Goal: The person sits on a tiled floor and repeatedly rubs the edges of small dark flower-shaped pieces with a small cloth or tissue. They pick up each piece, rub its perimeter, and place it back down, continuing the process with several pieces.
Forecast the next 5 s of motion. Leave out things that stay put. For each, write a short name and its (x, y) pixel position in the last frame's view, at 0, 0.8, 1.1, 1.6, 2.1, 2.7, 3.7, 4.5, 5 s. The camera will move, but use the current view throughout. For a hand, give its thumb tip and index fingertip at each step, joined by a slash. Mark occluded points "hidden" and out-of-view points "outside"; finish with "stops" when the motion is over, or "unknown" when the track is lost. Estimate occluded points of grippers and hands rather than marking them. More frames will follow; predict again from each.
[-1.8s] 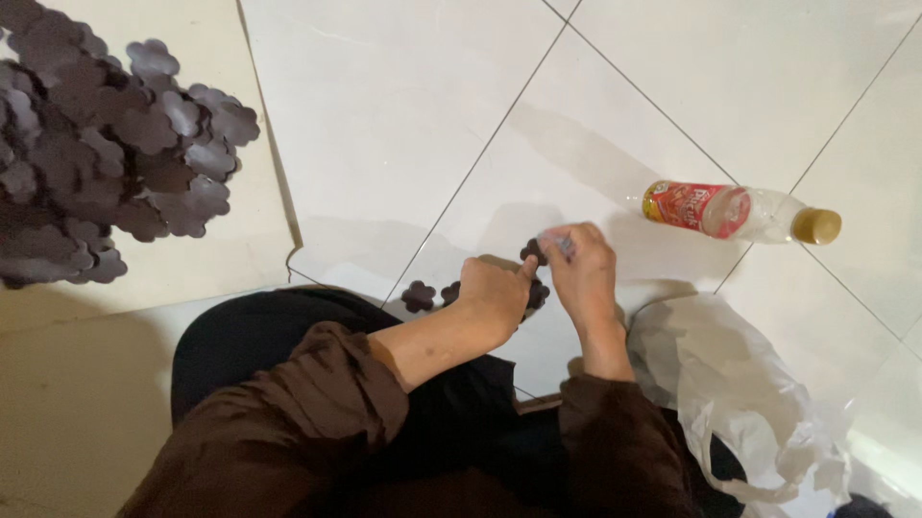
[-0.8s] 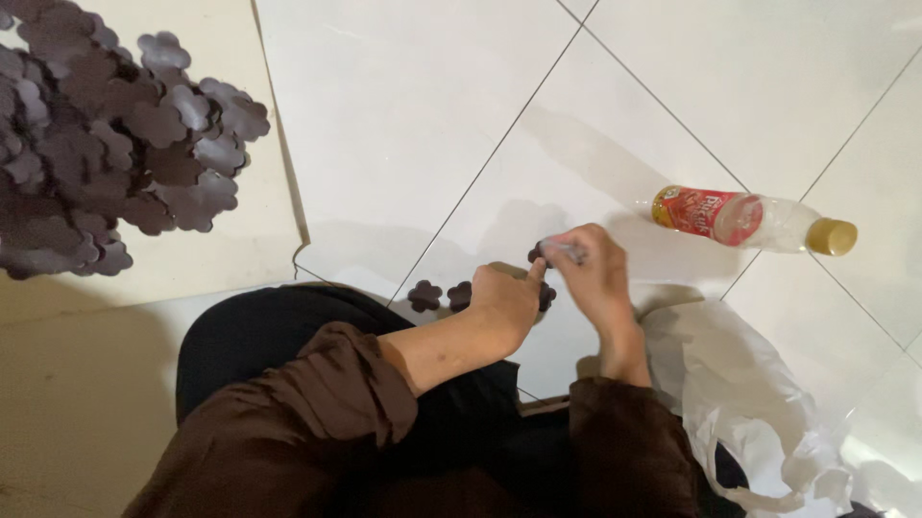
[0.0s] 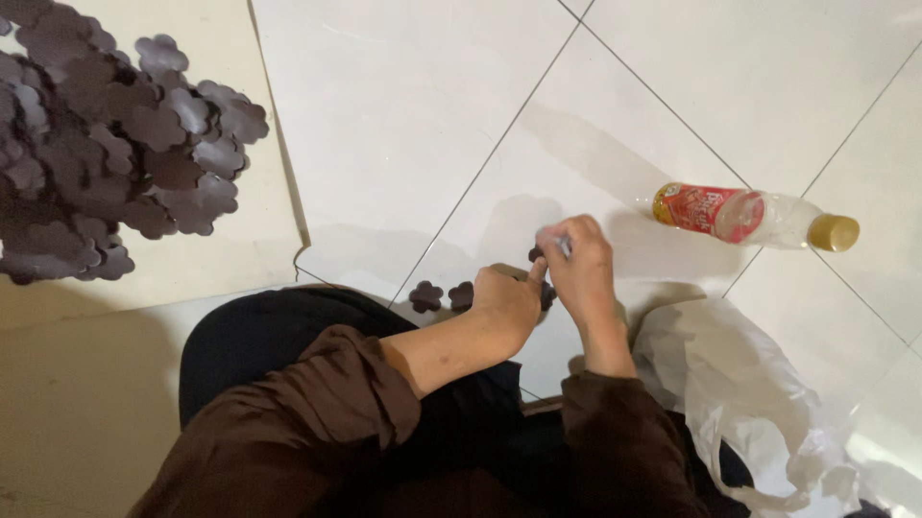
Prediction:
small dark flower-shaped piece: (537, 255) (540, 253) (543, 253) (539, 253) (540, 253) (539, 252) (551, 230) stops
small grey cloth: (556, 243) (564, 250) (575, 246) (563, 241) (571, 244) (574, 251) (590, 233) (595, 231) (570, 248)
left hand: (497, 328)/(537, 259) (498, 327)/(540, 256) (495, 327)/(541, 257) (504, 322)/(539, 257) (498, 321)/(534, 261) (516, 295)/(522, 271) (541, 235)/(543, 221) (541, 249)/(549, 241) (529, 256)/(546, 231)
right hand: (538, 243)/(544, 239) (549, 244)/(556, 243) (554, 238)/(566, 236) (552, 238)/(561, 236) (551, 239)/(560, 238) (562, 247)/(567, 246) (581, 229)/(593, 227) (589, 226)/(600, 225) (558, 244)/(564, 238)

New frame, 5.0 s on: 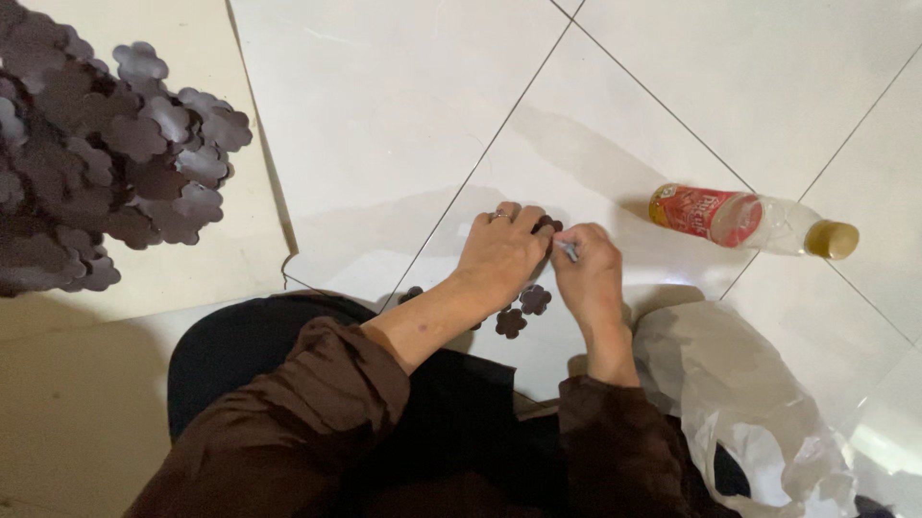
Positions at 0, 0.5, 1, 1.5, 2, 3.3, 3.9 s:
left hand: (525, 256)/(542, 231) (522, 257)/(544, 229) (523, 260)/(543, 229) (525, 255)/(542, 231) (538, 244)/(536, 235) (531, 230)/(529, 228) (535, 232)/(533, 227)

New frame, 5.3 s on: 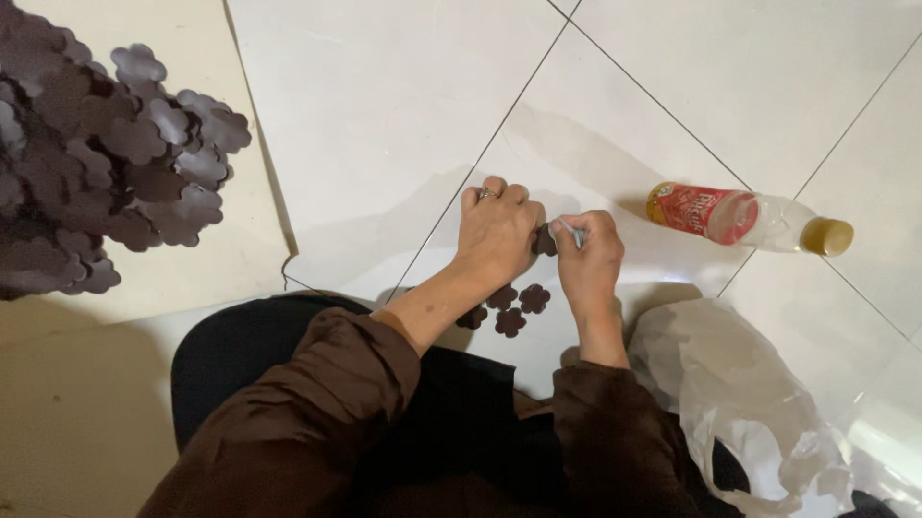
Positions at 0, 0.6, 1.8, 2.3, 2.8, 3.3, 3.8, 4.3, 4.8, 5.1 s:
small grey cloth: (569, 232) (553, 256) (570, 237) (573, 230) (613, 228) (573, 248) (581, 237) stops
left hand: (530, 234)/(531, 230) (534, 231)/(536, 226) (548, 225)/(550, 221) (547, 223)/(551, 219) (546, 237)/(566, 235) (524, 293)/(554, 236) (513, 304)/(559, 235) (527, 293)/(562, 233) (517, 301)/(556, 236) (535, 272)/(564, 224)
right hand: (554, 227)/(565, 230) (544, 246)/(551, 245) (564, 228)/(571, 232) (563, 220)/(571, 221) (610, 226)/(613, 223) (565, 234)/(576, 236) (567, 228)/(579, 235) (565, 226)/(577, 234) (560, 226)/(571, 233) (560, 224)/(576, 228)

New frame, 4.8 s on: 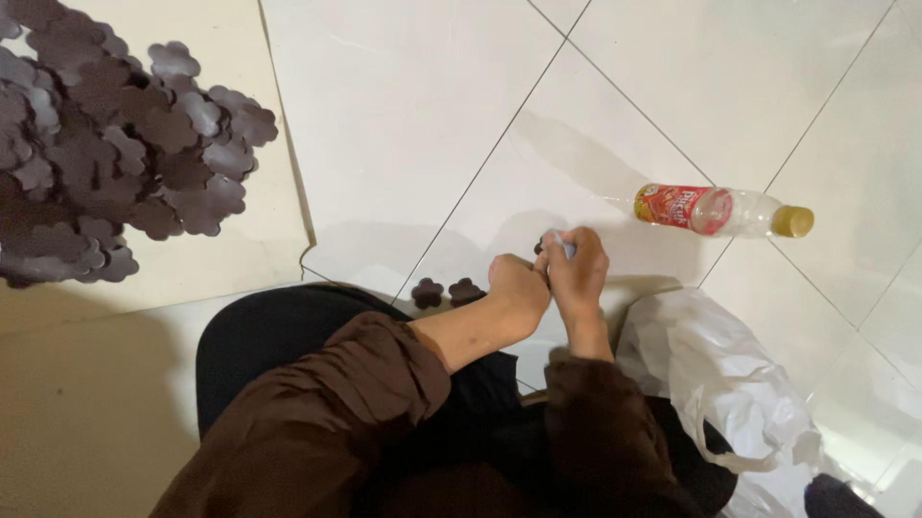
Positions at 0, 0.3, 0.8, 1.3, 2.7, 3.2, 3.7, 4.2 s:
small grey cloth: (562, 245) (563, 242) (563, 248) (562, 241) (566, 241) (571, 233) (568, 245) (610, 255)
left hand: (510, 303)/(546, 241) (527, 275)/(553, 230) (559, 252)/(542, 258) (558, 258)/(530, 279) (509, 292)/(546, 232) (519, 288)/(543, 235) stops
right hand: (549, 232)/(559, 240) (550, 230)/(564, 234) (549, 232)/(561, 236) (551, 228)/(563, 235) (555, 233)/(562, 229) (556, 222)/(570, 223) (558, 226)/(572, 231) (595, 250)/(601, 237)

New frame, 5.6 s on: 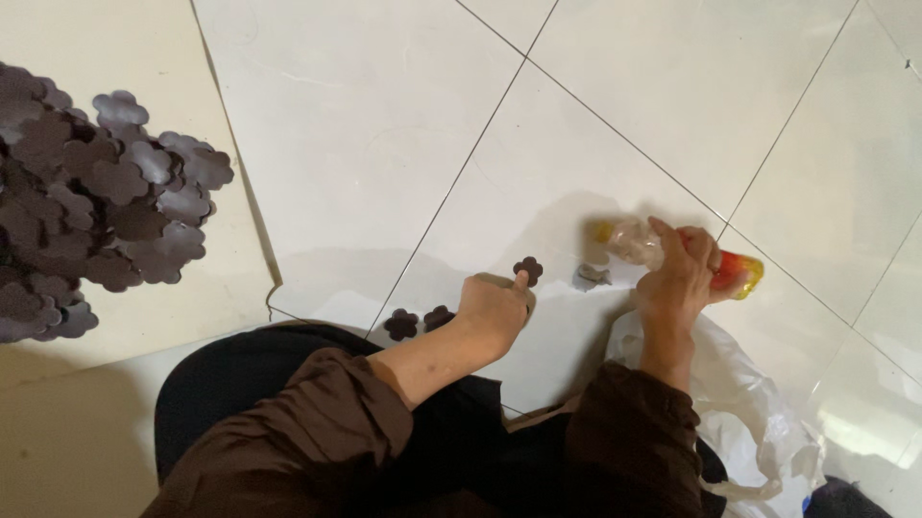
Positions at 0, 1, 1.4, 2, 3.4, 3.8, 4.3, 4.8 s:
small grey cloth: (592, 275) (592, 275) (593, 275) (592, 257) (588, 246) stops
plastic bottle with red label and gold cap: (680, 256) (697, 230) stops
right hand: (663, 270)/(652, 228) (636, 243)/(718, 222) (574, 285)/(600, 258) (580, 256)/(586, 247) (588, 248)/(595, 237) (587, 244)/(586, 234) stops

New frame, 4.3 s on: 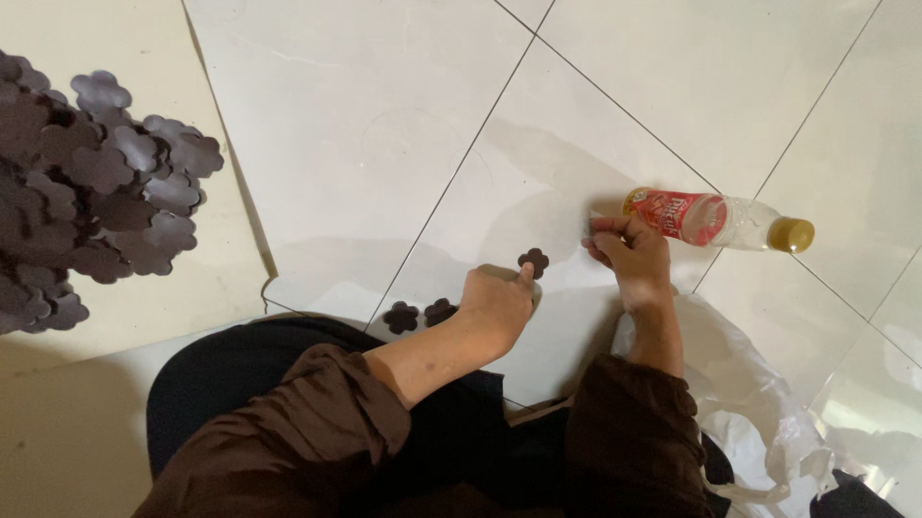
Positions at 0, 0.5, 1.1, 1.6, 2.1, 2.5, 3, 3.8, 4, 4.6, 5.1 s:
small dark flower-shaped piece: (534, 262) (534, 262) (534, 262) (531, 262) (530, 263) (534, 261) (535, 263) (532, 262) (534, 262) (537, 252) (541, 244)
small grey cloth: (594, 236) (596, 232) (598, 234) (552, 258) (551, 261) (549, 275) (576, 245) (550, 257) (560, 251) (599, 227) (587, 231)
left hand: (486, 324)/(527, 262) (483, 324)/(527, 264) (480, 329)/(526, 265) (491, 321)/(528, 262) (485, 322)/(527, 264) (498, 315)/(531, 261) (482, 333)/(526, 260) (489, 326)/(527, 259) (491, 326)/(527, 259) (520, 284)/(534, 266) (527, 237)/(536, 229)
right hand: (597, 229)/(593, 221) (595, 233)/(594, 221) (587, 234)/(595, 230) (548, 255)/(555, 247) (542, 265)/(552, 263) (542, 271)/(553, 271) (566, 248)/(582, 240) (548, 258)/(559, 250) (549, 250)/(558, 243) (587, 228)/(596, 223) (571, 234)/(586, 226)

